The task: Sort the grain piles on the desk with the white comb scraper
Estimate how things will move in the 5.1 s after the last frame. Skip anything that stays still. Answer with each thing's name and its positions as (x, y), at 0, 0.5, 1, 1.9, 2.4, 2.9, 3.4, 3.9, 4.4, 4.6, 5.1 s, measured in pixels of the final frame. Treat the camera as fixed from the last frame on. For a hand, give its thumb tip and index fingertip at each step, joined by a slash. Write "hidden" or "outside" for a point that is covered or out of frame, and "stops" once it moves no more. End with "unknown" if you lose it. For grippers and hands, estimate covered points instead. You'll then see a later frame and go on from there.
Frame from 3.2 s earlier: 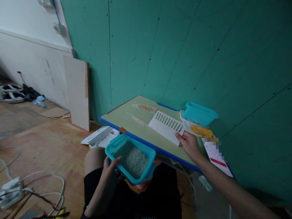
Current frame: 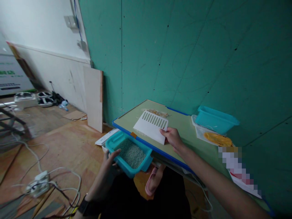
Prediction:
white comb scraper: (151, 127) (147, 129) (156, 123) (158, 123) (150, 123) (145, 129) (170, 132) (167, 127) (151, 120) (150, 122) (147, 129)
right hand: (156, 129)/(160, 133) (151, 132)/(156, 136) (161, 128)/(165, 131) (161, 126)/(165, 131) (154, 126)/(157, 129) (148, 132)/(153, 136) (174, 137)/(176, 141) (170, 131)/(172, 135) (155, 123)/(158, 126) (153, 125)/(158, 127) (151, 133)/(156, 136)

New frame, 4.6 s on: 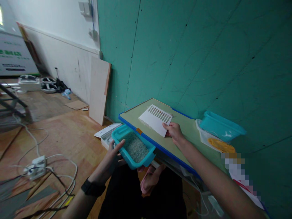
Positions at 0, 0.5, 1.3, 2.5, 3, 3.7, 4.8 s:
white comb scraper: (156, 120) (153, 126) (151, 118) (173, 126) (160, 126) (152, 126) (156, 113)
right hand: (159, 123)/(163, 126) (157, 131)/(161, 134) (154, 122)/(157, 125) (176, 131)/(180, 133) (165, 131)/(168, 133) (156, 130)/(159, 134) (158, 115)/(162, 116)

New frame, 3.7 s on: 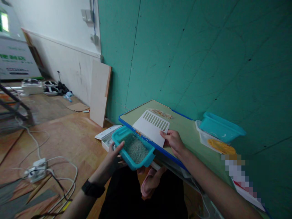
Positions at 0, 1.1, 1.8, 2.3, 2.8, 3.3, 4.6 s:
white comb scraper: (151, 127) (156, 114) (149, 124) (148, 126) (156, 124) (190, 119) (185, 121)
right hand: (156, 132)/(159, 135) (158, 117)/(161, 118) (154, 128)/(159, 130) (153, 131)/(156, 133) (161, 128)/(165, 131) (194, 124)/(193, 125) (191, 127)/(192, 130)

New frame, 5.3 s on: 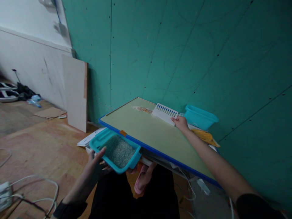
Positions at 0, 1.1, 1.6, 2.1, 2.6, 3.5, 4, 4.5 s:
white comb scraper: (165, 114) (156, 112) (147, 116) (134, 120) (164, 125) (152, 133) (154, 125) (149, 128)
teal tub holding rice: (115, 150) (115, 150) (116, 151) (117, 152) (119, 155) (124, 157) (121, 155) (118, 155)
left hand: (108, 147)/(103, 146) (107, 147)/(103, 145) (108, 149)/(103, 147) (109, 150)/(103, 148) (113, 154)/(101, 152) (116, 154)/(106, 154) (113, 152)/(104, 152) (108, 151)/(103, 149)
right hand: (169, 117)/(173, 122) (162, 117)/(164, 121) (154, 122)/(153, 124) (141, 125)/(141, 127) (170, 130)/(173, 138) (159, 138)/(161, 142) (158, 130)/(162, 132) (154, 132)/(158, 134)

